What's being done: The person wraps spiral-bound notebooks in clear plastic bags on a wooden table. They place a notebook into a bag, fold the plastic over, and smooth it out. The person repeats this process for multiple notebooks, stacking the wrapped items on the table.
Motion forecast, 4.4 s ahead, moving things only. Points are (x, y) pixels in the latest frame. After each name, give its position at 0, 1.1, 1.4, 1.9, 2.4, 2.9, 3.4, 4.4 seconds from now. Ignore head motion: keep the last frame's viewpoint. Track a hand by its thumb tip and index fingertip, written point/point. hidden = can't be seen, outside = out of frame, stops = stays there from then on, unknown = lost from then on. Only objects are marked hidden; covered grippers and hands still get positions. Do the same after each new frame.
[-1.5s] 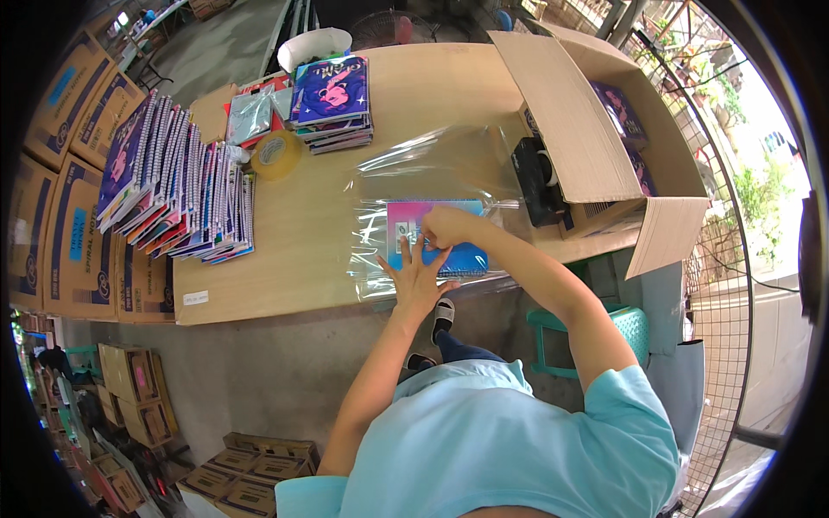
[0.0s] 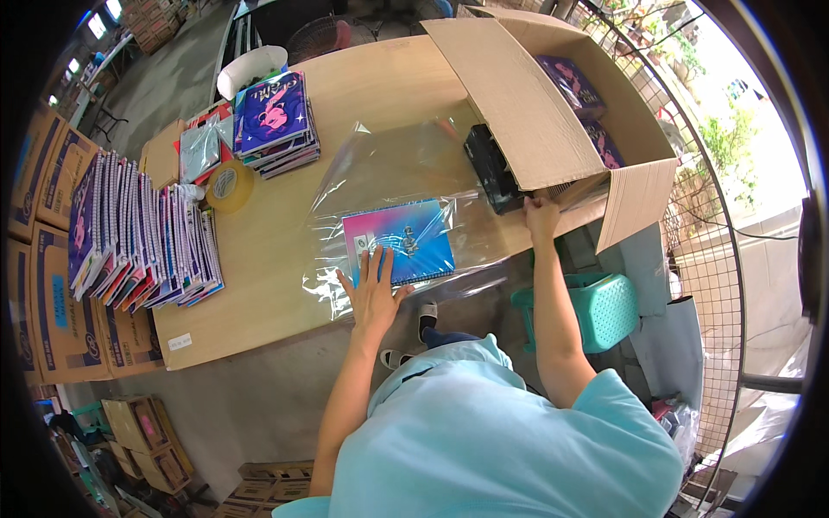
left hand: (408, 288)/(389, 252) (400, 281)/(360, 246) (404, 285)/(388, 252) (389, 291)/(392, 283) (407, 294)/(354, 261) (388, 268)/(339, 260) (365, 280)/(364, 262) (383, 315)/(389, 251)
right hand: (525, 199)/(526, 197) (381, 257)/(352, 208) (406, 253)/(372, 202) (367, 242)/(371, 207) (413, 265)/(424, 212) (390, 267)/(363, 230) (416, 255)/(423, 246) (435, 213)/(436, 214)

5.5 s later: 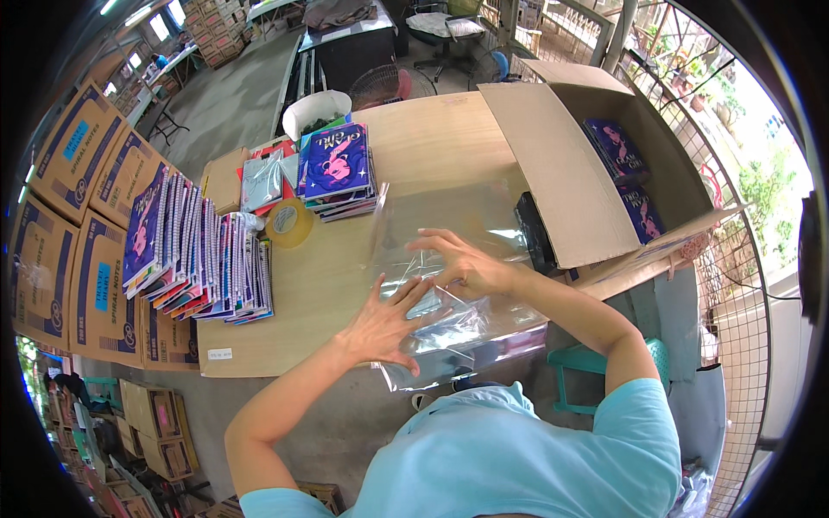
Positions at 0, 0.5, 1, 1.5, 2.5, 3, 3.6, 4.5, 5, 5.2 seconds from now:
left hand: (417, 375)/(450, 312) (447, 402)/(457, 374) (419, 352)/(424, 306) (433, 359)/(440, 308) (423, 354)/(440, 301) (425, 353)/(441, 298) (423, 351)/(446, 300) (376, 305)/(342, 262) (439, 305)/(416, 285) (432, 300)/(396, 264)
right hand: (445, 291)/(429, 286) (432, 304)/(423, 221) (430, 298)/(426, 222) (427, 291)/(425, 225) (550, 240)/(561, 220) (566, 271)/(572, 267) (436, 286)/(419, 218) (478, 303)/(482, 263) (459, 282)/(464, 271) (455, 279)/(448, 269)

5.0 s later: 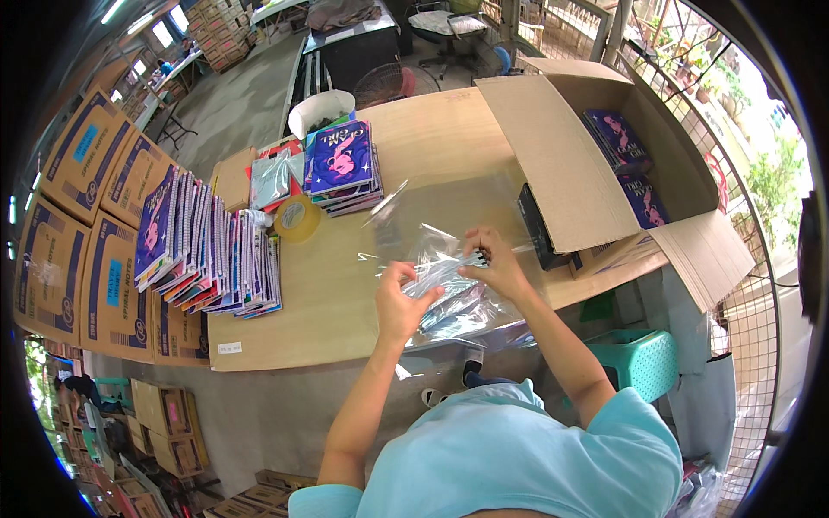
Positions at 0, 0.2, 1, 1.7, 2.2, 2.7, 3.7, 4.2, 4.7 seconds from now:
stack of spiral notebooks in clear plastic wrap: (443, 285) (442, 287) (443, 285) (448, 281) (448, 282) (448, 283) (432, 282) stops
left hand: (440, 293)/(418, 273) (434, 288)/(399, 254) (428, 290)/(425, 260) (441, 300)/(436, 260) (441, 299)/(435, 260) (441, 298)/(438, 260) (418, 317)/(353, 265) (425, 315)/(378, 247) (449, 300)/(377, 288)
right hand: (461, 270)/(465, 260) (457, 268)/(450, 258) (468, 303)/(452, 300) (561, 216)/(570, 203) (562, 264)/(565, 264) (455, 299)/(464, 307) (468, 307)/(478, 242) (458, 319)/(471, 253) (461, 275)/(459, 252)

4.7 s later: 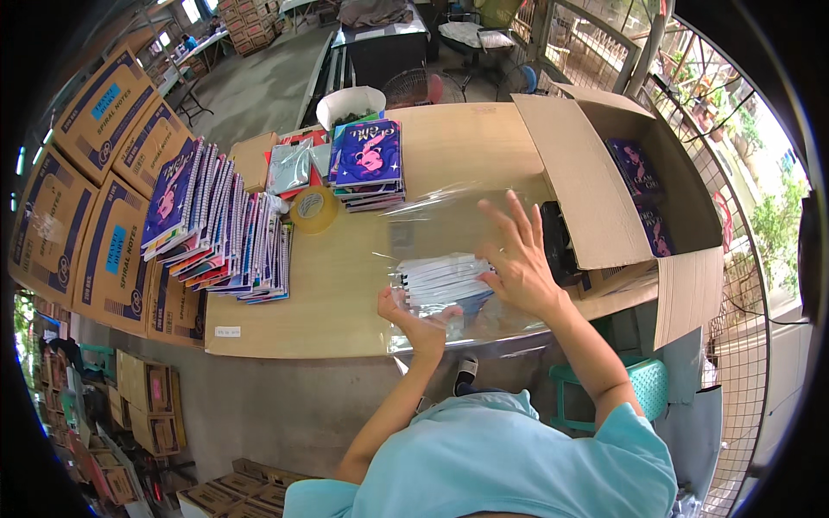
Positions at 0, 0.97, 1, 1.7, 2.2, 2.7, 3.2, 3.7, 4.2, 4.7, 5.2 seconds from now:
left hand: (466, 306)/(396, 287) (472, 322)/(409, 291) (473, 322)/(410, 291) (458, 332)/(434, 285) (427, 343)/(456, 299) (433, 334)/(452, 286) (431, 343)/(456, 293) (409, 347)/(442, 291) (411, 342)/(458, 298) (413, 340)/(463, 304) (433, 340)/(445, 286)
right hand: (484, 282)/(485, 259) (477, 328)/(479, 304) (474, 317)/(475, 291) (502, 277)/(475, 269) (478, 271)/(467, 269) (499, 345)/(492, 341) (465, 271)/(439, 266) (462, 275)/(451, 271) (453, 284)/(442, 285) (444, 286)/(424, 279) (439, 280)/(446, 203)

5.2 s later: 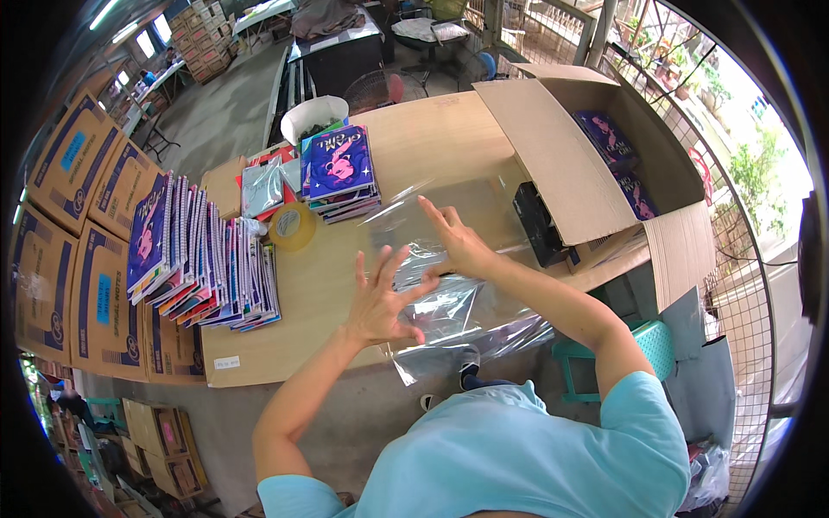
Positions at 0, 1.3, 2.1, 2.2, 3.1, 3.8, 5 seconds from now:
right hand: (428, 279)/(424, 201) (563, 232)/(572, 227) (420, 274)/(428, 267) (416, 281)/(425, 270) (485, 258)/(491, 232) (446, 275)/(448, 266) (455, 266)/(452, 237)

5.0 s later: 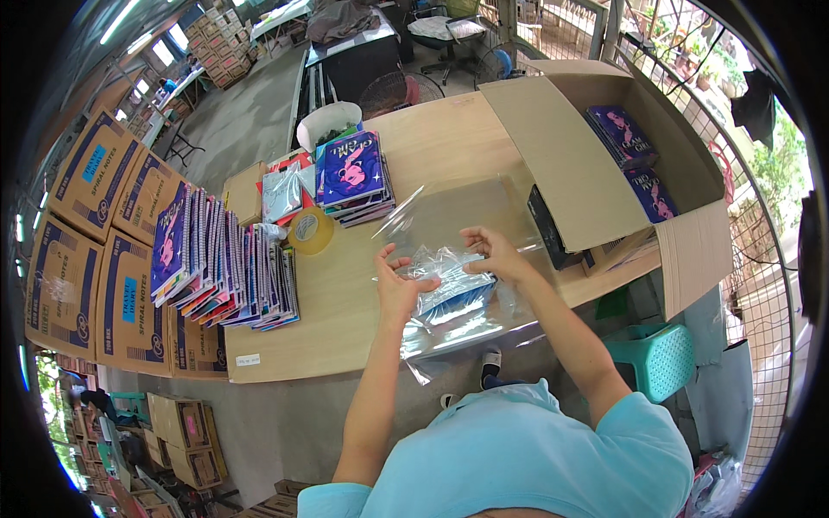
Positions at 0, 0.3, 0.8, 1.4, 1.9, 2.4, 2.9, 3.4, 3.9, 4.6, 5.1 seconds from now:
stack of spiral notebooks in clear plastic wrap: (451, 285) (445, 287) (452, 284) (453, 282) (453, 278) (459, 282) (460, 282) (450, 283) (457, 281) (568, 313) (678, 126)
left hand: (437, 277)/(403, 251) (432, 282)/(407, 250) (431, 287)/(426, 277) (431, 290)/(431, 289) (439, 302)/(438, 254) (444, 303)/(437, 262) (446, 303)/(440, 262) (439, 303)/(432, 264) (456, 302)/(439, 266) (432, 346)/(422, 311) (427, 352)/(413, 309)
right hand: (463, 269)/(460, 240) (445, 285)/(446, 264) (464, 270)/(454, 259) (460, 303)/(453, 303) (464, 312)/(450, 302) (571, 224)/(577, 209) (579, 251)/(577, 254) (525, 277)/(523, 284) (480, 301)/(493, 303) (599, 330)/(616, 254) (674, 145)/(684, 102)

